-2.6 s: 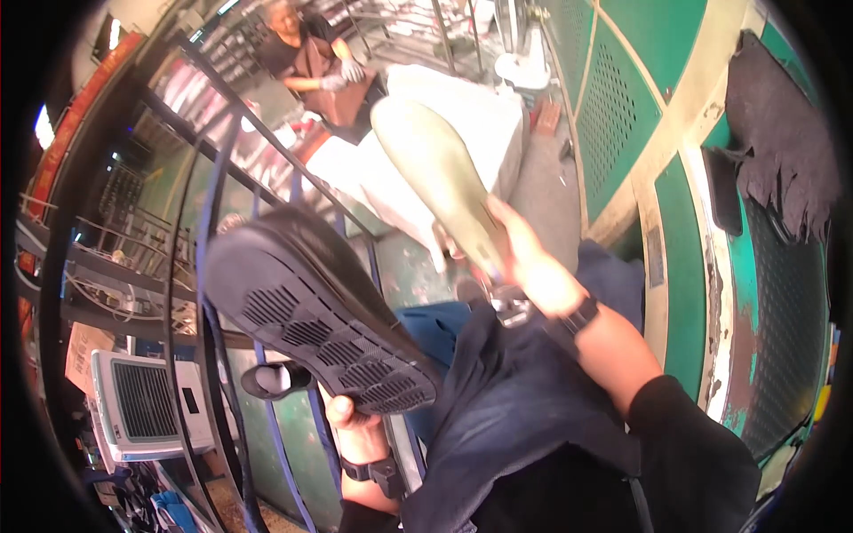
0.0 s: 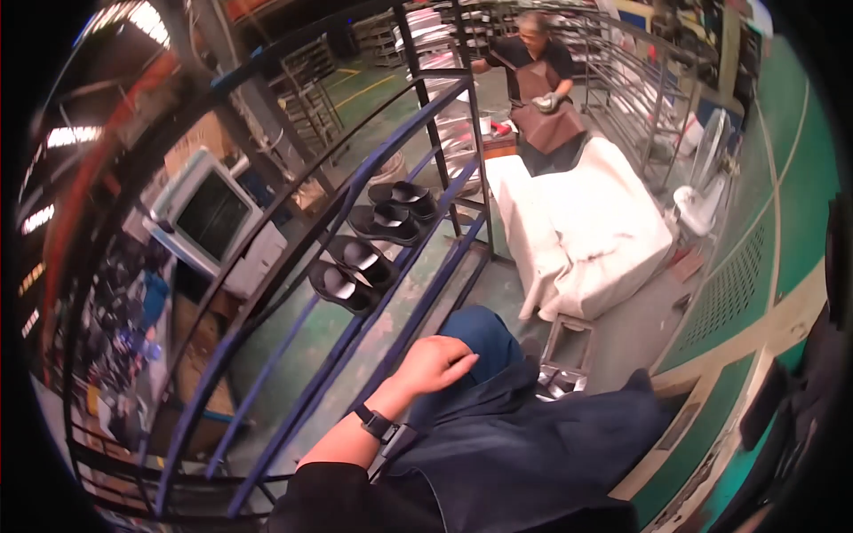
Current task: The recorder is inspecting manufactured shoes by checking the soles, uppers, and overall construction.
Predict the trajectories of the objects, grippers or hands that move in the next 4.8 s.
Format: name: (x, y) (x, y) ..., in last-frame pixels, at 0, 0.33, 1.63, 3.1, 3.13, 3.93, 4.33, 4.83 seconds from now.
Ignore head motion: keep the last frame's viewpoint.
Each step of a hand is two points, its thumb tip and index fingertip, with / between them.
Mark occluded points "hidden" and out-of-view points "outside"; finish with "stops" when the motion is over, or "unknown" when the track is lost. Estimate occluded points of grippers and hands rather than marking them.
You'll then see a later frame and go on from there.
black slip-on shoe: hidden hidden (553, 413) (554, 403) (550, 400) (529, 417) stops
left hand: (473, 360)/(467, 359) (530, 392)/(521, 388) (537, 395)/(554, 400) (571, 336)/(577, 336) (570, 335)/(576, 334) (562, 359)/(578, 371) (563, 360)/(578, 374) (561, 363)/(577, 379)

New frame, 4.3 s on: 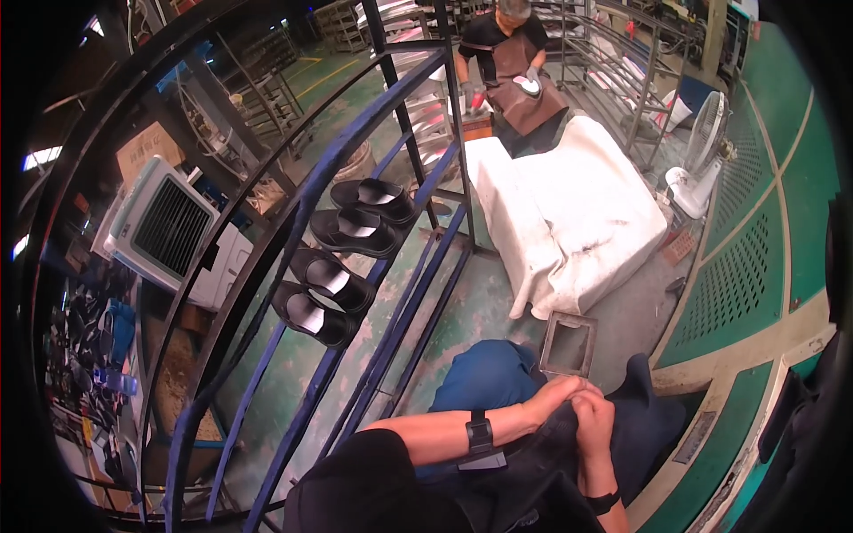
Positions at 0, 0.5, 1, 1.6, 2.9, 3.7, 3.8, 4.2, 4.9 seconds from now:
black slip-on shoe: (546, 446) (548, 447) (554, 438) (567, 422) (568, 399) (418, 404) (410, 424) (333, 445) (290, 365)
pale green shoe last: hidden hidden hidden hidden (605, 394) (545, 204) (545, 204) (545, 204) hidden
left hand: (580, 384)/(596, 397) (579, 391)/(595, 404) (569, 374)/(583, 381) (545, 410)/(566, 420) (478, 467)/(532, 368) (442, 432)/(436, 417) (426, 427)/(425, 419) (361, 441)/(346, 444) (316, 377)/(306, 380)
right hand: (576, 401)/(569, 395) (572, 408)/(570, 398) (601, 379)/(586, 377) (622, 365)/(605, 356) (629, 412)/(592, 392) (438, 401)/(422, 382) (430, 410)/(412, 392) (419, 424)/(405, 421) (468, 407)/(455, 410)

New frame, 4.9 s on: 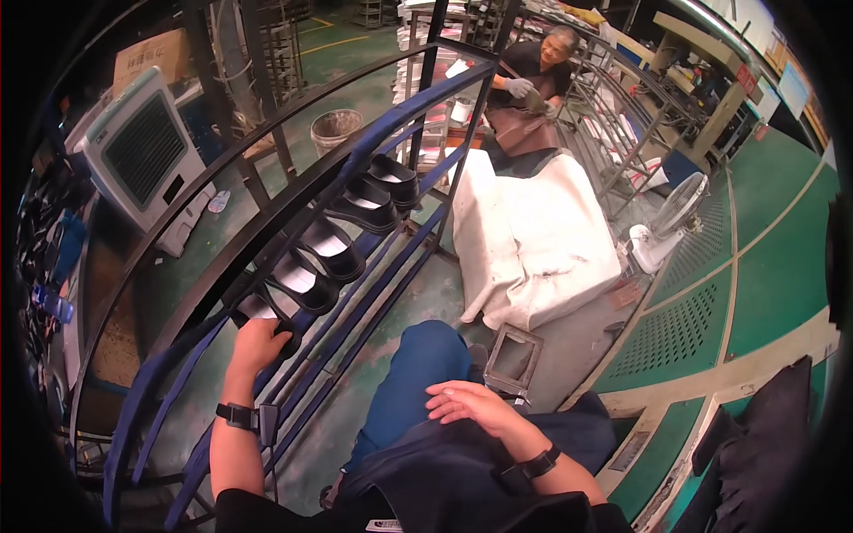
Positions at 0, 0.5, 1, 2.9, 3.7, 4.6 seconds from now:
black slip-on shoe: hidden hidden hidden (737, 511) (518, 421) (517, 415)
left hand: (291, 337)/(277, 337) (321, 289)/(312, 298) (465, 323)/(453, 328) (628, 490)/(685, 436) (495, 414)/(505, 414) (546, 366)/(541, 367)
right hand: (452, 389)/(434, 392) (652, 378)/(632, 375) (733, 514)/(729, 514) unknown

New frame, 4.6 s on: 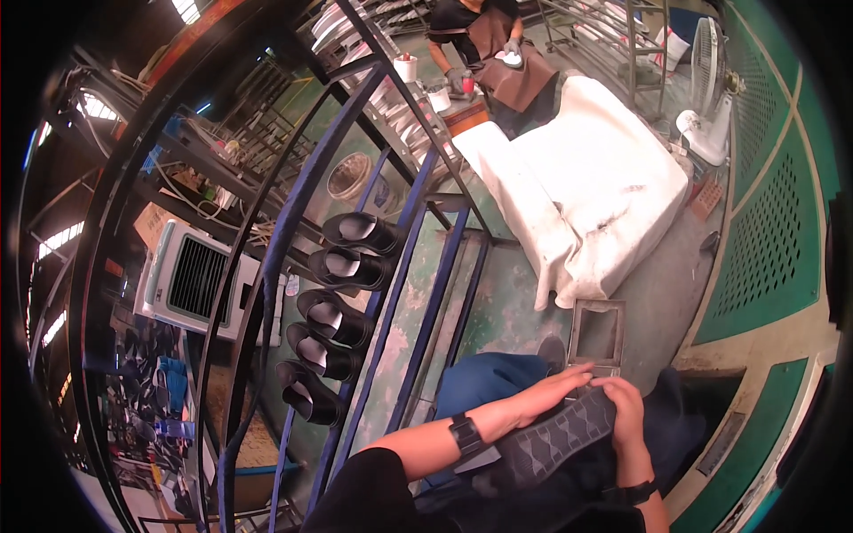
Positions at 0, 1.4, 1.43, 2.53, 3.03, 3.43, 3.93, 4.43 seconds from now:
black slip-on shoe: (560, 437) (565, 433) (565, 433) (553, 442) (536, 455) (557, 444) (552, 449) (534, 462)
left hand: (586, 374)/(593, 367) (604, 382)/(616, 384) (604, 382)/(616, 384) (599, 380)/(612, 397) (590, 392)/(601, 407) (591, 375)/(606, 390) (603, 369)/(611, 385) (586, 394)/(602, 401)
right hand: (605, 389)/(592, 386) (623, 388)/(612, 382) (624, 388)/(612, 382) (617, 386)/(607, 381) (609, 403)/(599, 396) (615, 379)/(603, 373) (603, 394)/(585, 396) (580, 408)/(574, 401)

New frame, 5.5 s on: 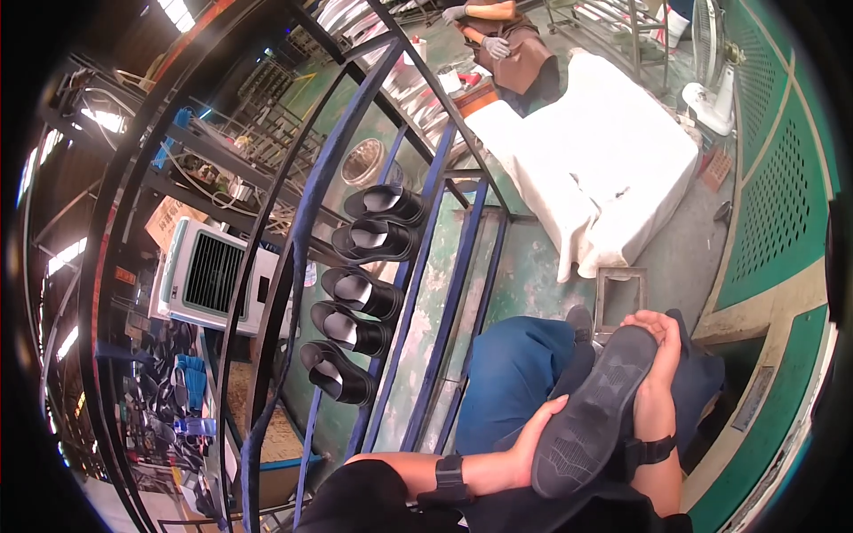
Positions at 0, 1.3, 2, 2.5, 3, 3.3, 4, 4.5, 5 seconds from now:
black slip-on shoe: (594, 410) (434, 382) (408, 450) (326, 398) stops
pale green shoe last: hidden (590, 265) (566, 152) (566, 152) (566, 152) (566, 152) (566, 152) (566, 152) hidden
left hand: (562, 398)/(598, 415) (358, 467)/(462, 339) (436, 446)/(424, 445) (356, 416)/(348, 411) (387, 331)/(382, 309) (345, 207)/(329, 163) (332, 183)/(324, 161) (336, 169)/(329, 159) (334, 179)/(321, 152)
right hand: (663, 315)/(641, 315) (683, 364)/(629, 327) (446, 428)/(435, 419) (506, 391)/(497, 384) (703, 396)/(681, 384) (711, 417)/(717, 389) (714, 436)/(714, 399) stops

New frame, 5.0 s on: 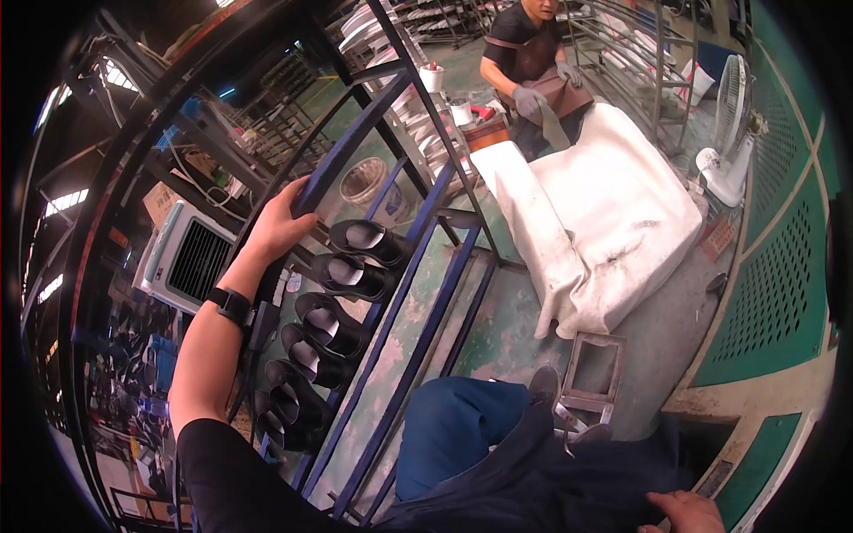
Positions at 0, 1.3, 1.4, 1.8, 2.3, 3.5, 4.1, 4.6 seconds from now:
left hand: (315, 216)/(307, 182) (298, 198)/(303, 184) (298, 198)/(304, 184) (299, 198)/(303, 184) (300, 198)/(304, 184) (318, 190)/(316, 182) (326, 186)/(326, 188) (333, 194)/(329, 185)
right hand: (648, 530)/(657, 496) (648, 531)/(656, 495) (648, 531)/(656, 495) (648, 531)/(656, 495) (648, 531)/(655, 495) outside/(648, 500) (648, 519)/(654, 489) (641, 529)/(652, 495)

